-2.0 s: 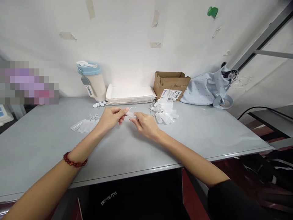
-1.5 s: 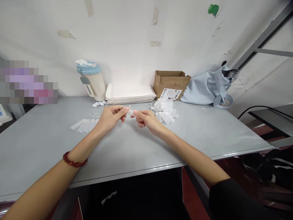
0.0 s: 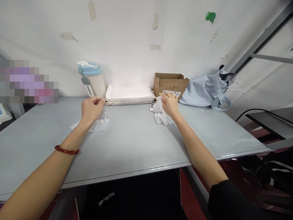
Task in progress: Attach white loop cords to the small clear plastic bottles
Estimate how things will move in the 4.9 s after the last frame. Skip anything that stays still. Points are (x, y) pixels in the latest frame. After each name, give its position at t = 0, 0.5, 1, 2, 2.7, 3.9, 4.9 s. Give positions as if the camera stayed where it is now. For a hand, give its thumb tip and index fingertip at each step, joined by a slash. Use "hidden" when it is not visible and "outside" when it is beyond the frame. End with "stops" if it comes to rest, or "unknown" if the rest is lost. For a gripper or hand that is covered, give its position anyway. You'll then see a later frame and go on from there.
small clear plastic bottle with cord: (105, 125) (105, 125) (105, 125) (132, 121) (132, 116) stops
small white bottle cap: hidden hidden (95, 105) (118, 109) (127, 114) (127, 116) (129, 116)
left hand: (107, 101)/(107, 102) (96, 105)/(99, 104) (97, 108)/(98, 107) (120, 110)/(118, 110) (128, 112)/(127, 114) (129, 115)/(127, 117) (128, 115)/(129, 114)
right hand: (163, 99)/(160, 94) (159, 98)/(155, 96) (132, 114)/(131, 111) (129, 127)/(127, 114) (137, 121)/(127, 112) (140, 121)/(133, 120) (130, 114)/(137, 114)

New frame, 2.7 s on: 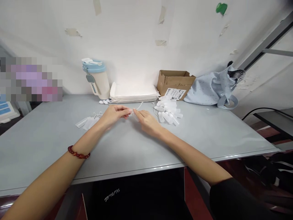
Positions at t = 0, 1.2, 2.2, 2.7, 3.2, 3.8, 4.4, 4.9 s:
small white bottle cap: (131, 112) (132, 114) (134, 114) (132, 113) (135, 113) (135, 115) (136, 115) (135, 113)
left hand: (133, 110)/(132, 112) (134, 113)/(132, 115) (133, 113)/(134, 112) (135, 115)/(129, 110) (136, 115)/(134, 114) (137, 116)/(136, 116) (139, 116)/(135, 122) (136, 111)/(131, 120)
right hand: (142, 119)/(131, 110) (145, 120)/(138, 118) (135, 112)/(142, 112) (134, 116)/(139, 112) (134, 112)/(137, 117) (136, 113)/(138, 118) (139, 111)/(140, 118) (137, 110)/(141, 117)

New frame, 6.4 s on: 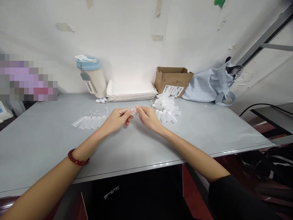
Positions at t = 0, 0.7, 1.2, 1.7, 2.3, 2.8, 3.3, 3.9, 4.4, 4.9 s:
small clear plastic bottle with cord: (136, 111) (145, 119) (159, 108) hidden hidden hidden hidden hidden hidden hidden
small clear plastic bottle with cord: (101, 122) (101, 122) (101, 122) (101, 122) (101, 122) (101, 122) (107, 120) (131, 114) stops
small white bottle cap: (133, 111) (138, 116) hidden hidden hidden hidden hidden hidden hidden hidden
small white bottle cap: hidden hidden hidden hidden hidden (96, 101) (94, 104) (129, 105) (128, 108) (129, 108)
left hand: (135, 110)/(130, 120) (138, 114)/(135, 117) (113, 100)/(113, 102) (94, 102)/(97, 100) (96, 105)/(100, 102) (96, 105)/(99, 104) (94, 106)/(97, 105) (131, 104)/(130, 107) (129, 104)/(128, 109) (130, 105)/(129, 109)
right hand: (136, 106)/(142, 117) (138, 114)/(144, 123) (161, 110)/(166, 110) (158, 109)/(163, 109) (140, 115)/(143, 114) (100, 131)/(104, 112) (110, 126)/(110, 114) (135, 121)/(128, 105) (137, 119)/(127, 106) (138, 118)/(128, 107)

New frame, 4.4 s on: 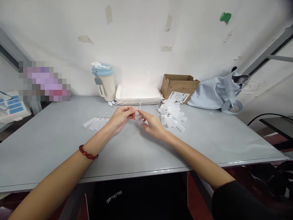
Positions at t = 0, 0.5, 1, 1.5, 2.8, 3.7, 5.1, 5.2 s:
small clear plastic bottle with cord: (140, 119) (141, 117) (141, 117) (141, 120) (141, 118) (144, 119) (147, 120) (146, 120)
small white bottle cap: (136, 112) (137, 112) (136, 112) (136, 114) (137, 113) (142, 117) (144, 120) (143, 120)
left hand: (138, 108)/(136, 112) (139, 109)/(137, 113) (139, 111)/(136, 113) (138, 110)/(137, 113) (137, 113)/(137, 108) (142, 116)/(142, 117) (146, 121)/(142, 126) (146, 121)/(142, 127)
right hand: (143, 123)/(135, 110) (144, 122)/(136, 111) (146, 123)/(137, 114) (144, 123)/(137, 122) (138, 118)/(146, 116) (144, 112)/(145, 116) stops

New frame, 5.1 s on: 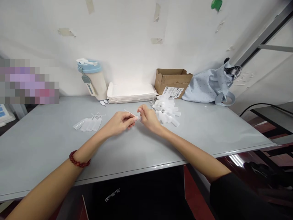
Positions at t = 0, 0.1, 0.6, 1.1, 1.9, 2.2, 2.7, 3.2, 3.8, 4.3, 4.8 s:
small clear plastic bottle with cord: (139, 118) (139, 118) (136, 114) (139, 117) (137, 117) (138, 117) (155, 100) hidden hidden hidden hidden
left hand: (139, 118)/(136, 124) (139, 119)/(136, 125) (136, 114)/(133, 120) (138, 117)/(138, 120) (137, 117)/(133, 126) (137, 118)/(136, 124) (97, 104)/(101, 101) (99, 108)/(104, 104) (100, 107)/(104, 105) (103, 107)/(105, 105) (102, 105)/(101, 103)
right hand: (139, 109)/(138, 112) (139, 109)/(138, 113) (135, 110)/(138, 116) (138, 109)/(141, 119) (137, 109)/(143, 119) (136, 109)/(144, 119) (155, 100)/(157, 104) (165, 107)/(163, 107) (161, 102)/(161, 104) (142, 111)/(144, 114) (103, 129)/(106, 116)

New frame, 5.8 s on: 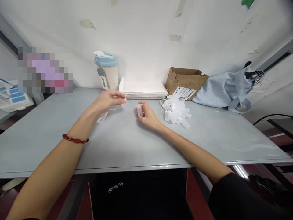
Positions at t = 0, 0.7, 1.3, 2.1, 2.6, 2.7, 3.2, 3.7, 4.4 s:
small white bottle cap: (125, 100) (136, 103) (137, 106) (137, 109) (137, 110) (138, 110) (137, 111) (139, 112) (138, 105)
left hand: (127, 102)/(125, 98) (137, 103)/(135, 102) (140, 106)/(136, 105) (139, 107)/(138, 109) (140, 110)/(141, 111) (140, 109)/(138, 112) (140, 112)/(140, 112) (142, 112)/(137, 119) (141, 104)/(137, 113)
right hand: (140, 117)/(137, 104) (143, 117)/(138, 105) (145, 111)/(138, 108) (144, 119)/(137, 110) (144, 119)/(137, 110) (144, 119)/(137, 110) (145, 118)/(138, 111) (145, 118)/(139, 106) (145, 112)/(140, 107)

